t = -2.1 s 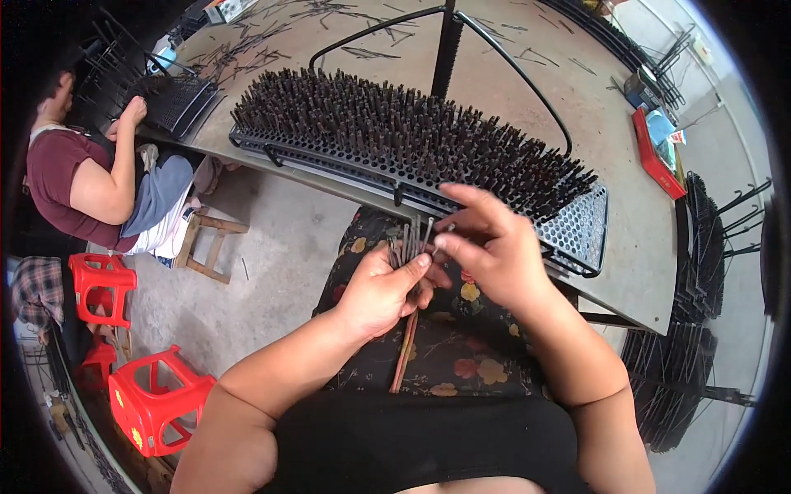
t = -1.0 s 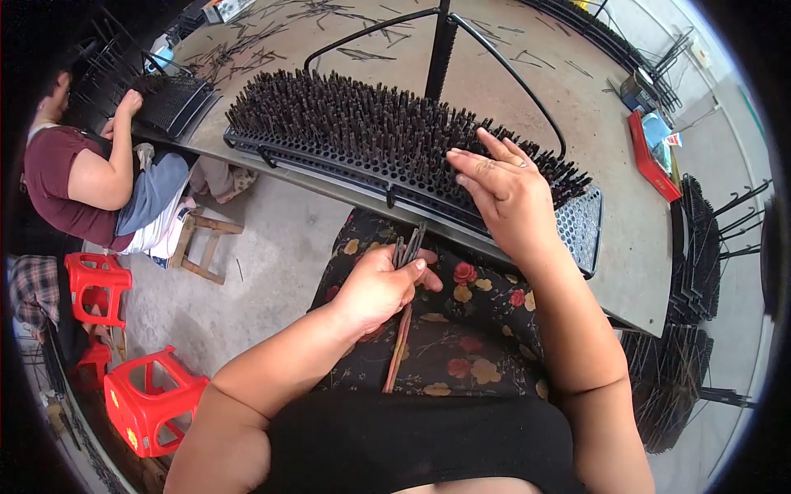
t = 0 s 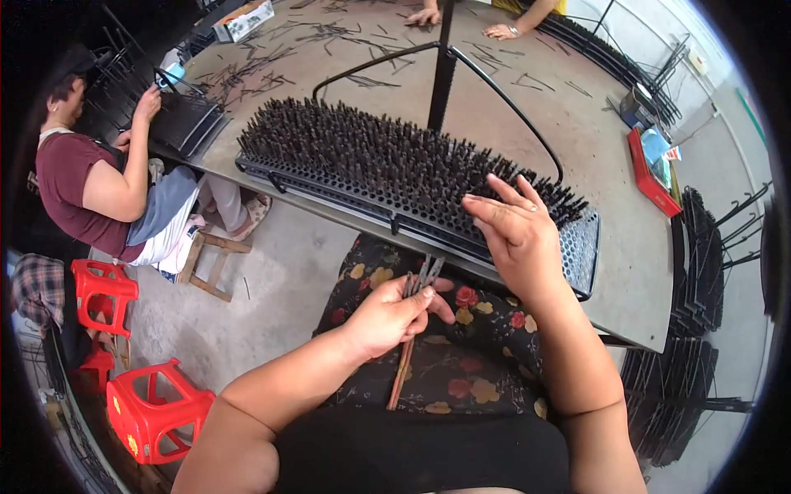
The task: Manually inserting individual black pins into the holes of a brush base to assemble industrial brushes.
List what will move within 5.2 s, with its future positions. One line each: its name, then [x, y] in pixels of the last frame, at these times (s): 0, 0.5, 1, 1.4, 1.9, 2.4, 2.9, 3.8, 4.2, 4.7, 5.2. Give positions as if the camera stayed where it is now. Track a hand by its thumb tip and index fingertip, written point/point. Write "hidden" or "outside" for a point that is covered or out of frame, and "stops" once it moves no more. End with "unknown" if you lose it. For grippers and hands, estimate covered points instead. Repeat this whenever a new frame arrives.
bundle of black pins: [423, 279] [425, 277] [423, 286] [424, 289] [429, 300] [432, 299] [431, 297] [520, 261] hidden hidden hidden
left hand: [431, 288]/[447, 286] [432, 286]/[450, 287] [437, 298]/[448, 304] [438, 300]/[447, 306] [447, 308]/[460, 313] [448, 322]/[451, 313] [444, 310]/[452, 308] [462, 327]/[464, 307] [456, 336]/[458, 312] [449, 334]/[454, 311] [447, 333]/[452, 311]
right hand: [482, 219]/[471, 203] [487, 221]/[478, 206] [525, 226]/[532, 214] [503, 228]/[503, 219] [456, 287]/[453, 259] [541, 232]/[545, 222] [508, 229]/[503, 210] [536, 250]/[545, 230] [535, 249]/[539, 240] [532, 247]/[536, 239] [532, 237]/[532, 224]

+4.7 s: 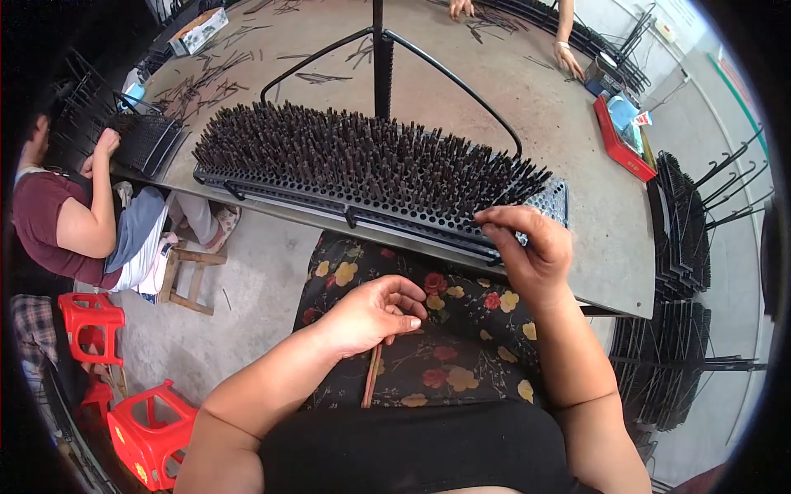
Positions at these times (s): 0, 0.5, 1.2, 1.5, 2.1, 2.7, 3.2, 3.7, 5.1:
bundle of black pins: hidden hidden hidden hidden hidden hidden hidden [315, 69] [368, 38]
left hand: [419, 322]/[422, 299] [417, 322]/[420, 299] [412, 314]/[414, 292] [421, 309]/[419, 289] [375, 307]/[372, 277] [291, 61]/[295, 50] [295, 88]/[302, 79] [310, 74]/[311, 70] [359, 44]/[358, 40]
right hand: [492, 224]/[494, 215] [491, 213]/[488, 200] [483, 224]/[479, 208] [480, 441]/[462, 438] [430, 381]/[447, 366] [584, 255]/[600, 245] [567, 243]/[582, 238] [587, 260]/[596, 249] [594, 261]/[604, 247]

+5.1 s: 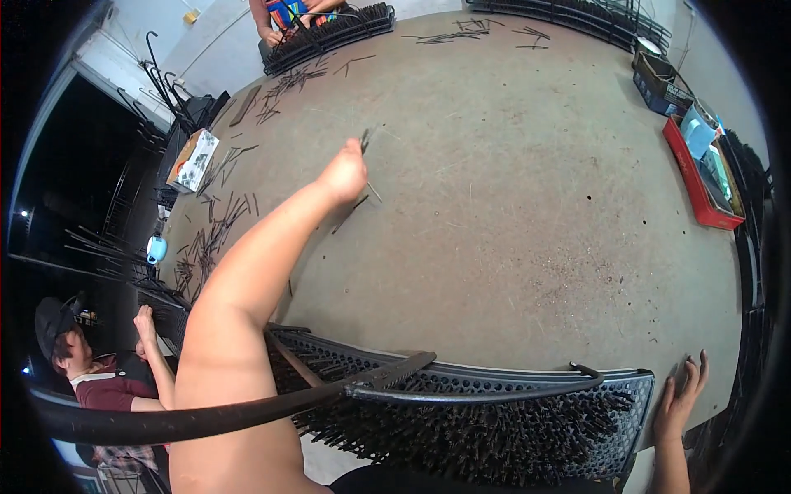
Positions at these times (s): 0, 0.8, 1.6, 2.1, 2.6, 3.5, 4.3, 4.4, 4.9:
perforated black brush base with hanger frame: [463, 426] [463, 426] [463, 426] [463, 426] [463, 426] [463, 426] [463, 426] [463, 426] [426, 381]
bundle of black pins: [363, 148] [337, 185] outside outside outside outside [500, 486] [507, 485] [498, 480]
single black pin: hidden hidden hidden outside [548, 482] hidden hidden hidden hidden
left hand: [356, 164]/[353, 155] [339, 195]/[335, 197] outside outside outside outside outside outside outside/[515, 490]
right hand: [677, 381]/[689, 364] [676, 377]/[685, 362] outside outside [559, 473]/[565, 484] outside [572, 481]/outside [578, 479]/[580, 491] [585, 469]/[591, 478]

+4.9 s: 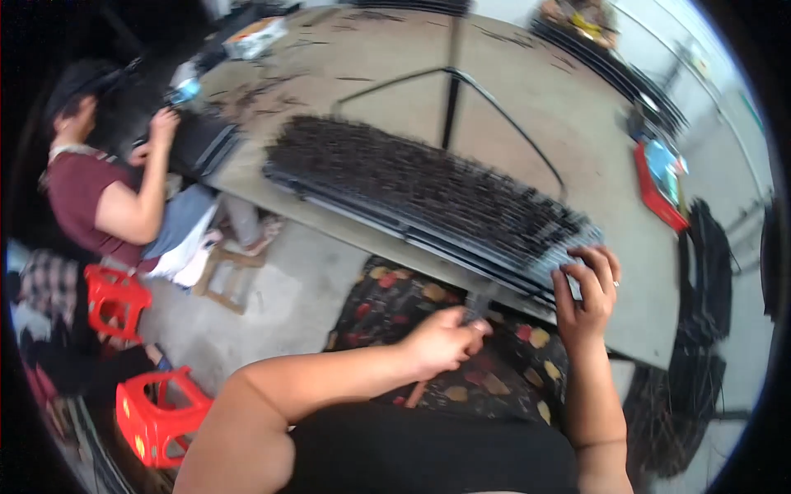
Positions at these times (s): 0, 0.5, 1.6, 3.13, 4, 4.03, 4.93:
bundle of black pins: [476, 306] [486, 322] [486, 314] [485, 296] stops
left hand: [484, 327]/[488, 330] [490, 338]/[498, 339] [501, 319]/[506, 328] [496, 308]/[503, 315] [500, 313]/[502, 321] [500, 314]/[501, 321] [501, 312]/[507, 316]
right hand: [564, 272]/[573, 266] [553, 279]/[575, 250] [557, 226]/[557, 211] [556, 256]/[562, 241] [590, 235]/[599, 234] [589, 234]/[598, 233] [569, 228]/[578, 223]

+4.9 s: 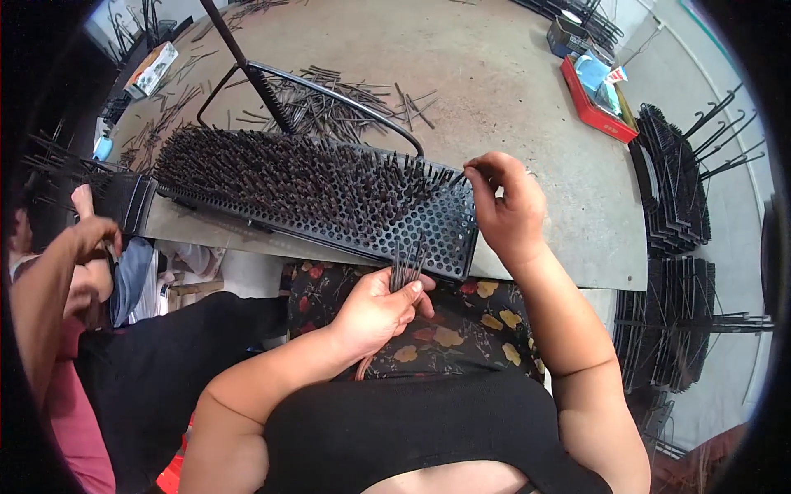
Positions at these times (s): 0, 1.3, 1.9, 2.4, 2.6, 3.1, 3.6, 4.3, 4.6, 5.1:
bundle of black pins: [404, 272] [410, 275] [406, 278] [418, 277] [398, 289] [413, 287] [418, 285] [410, 285] stops
single black pin: hidden hidden hidden hidden [442, 242] [481, 173] hidden hidden hidden hidden
left hand: [420, 285]/[430, 286] [424, 289]/[439, 288] [422, 291]/[440, 291] [430, 296]/[445, 296] [421, 304]/[442, 296] [432, 301]/[447, 299] [434, 301]/[448, 299] [429, 298]/[441, 296] [429, 298]/[436, 303] [430, 299]/[432, 301]
right hand: [472, 173]/[481, 164] [467, 178]/[473, 170] [494, 174]/[503, 162] [441, 268]/[440, 248] [466, 212]/[479, 186] [494, 173]/[499, 150] [461, 225]/[460, 205] [461, 179]/[463, 165] [417, 280]/[406, 244] [423, 272]/[418, 260]

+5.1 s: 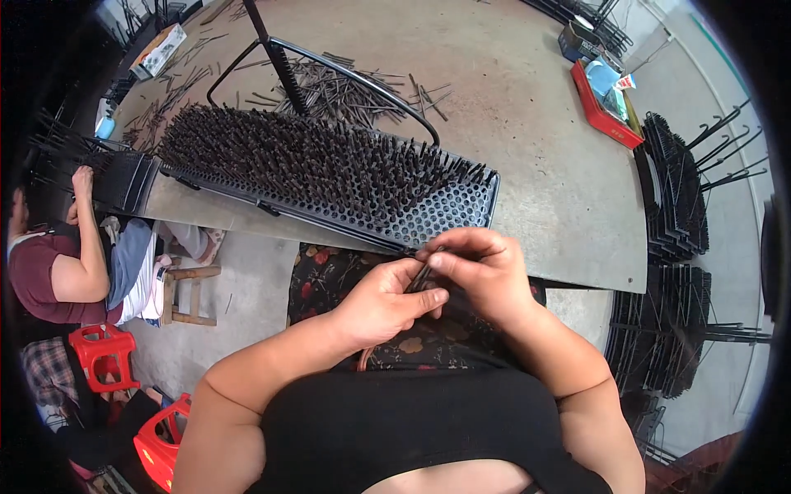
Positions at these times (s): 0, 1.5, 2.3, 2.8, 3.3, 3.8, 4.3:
bundle of black pins: [420, 274] [484, 168] hidden hidden hidden hidden hidden
left hand: [443, 288]/[444, 291] [355, 279]/[353, 271] [339, 273]/[335, 267] [341, 273]/[334, 259] [339, 278]/[324, 264] [347, 282]/[331, 265] [347, 282]/[334, 266]
right hand: [437, 261]/[432, 248] [494, 173]/[495, 163] [494, 168]/[497, 158] [471, 113]/[483, 92] [322, 104]/[364, 72] [329, 111]/[317, 71] [320, 119]/[346, 68]

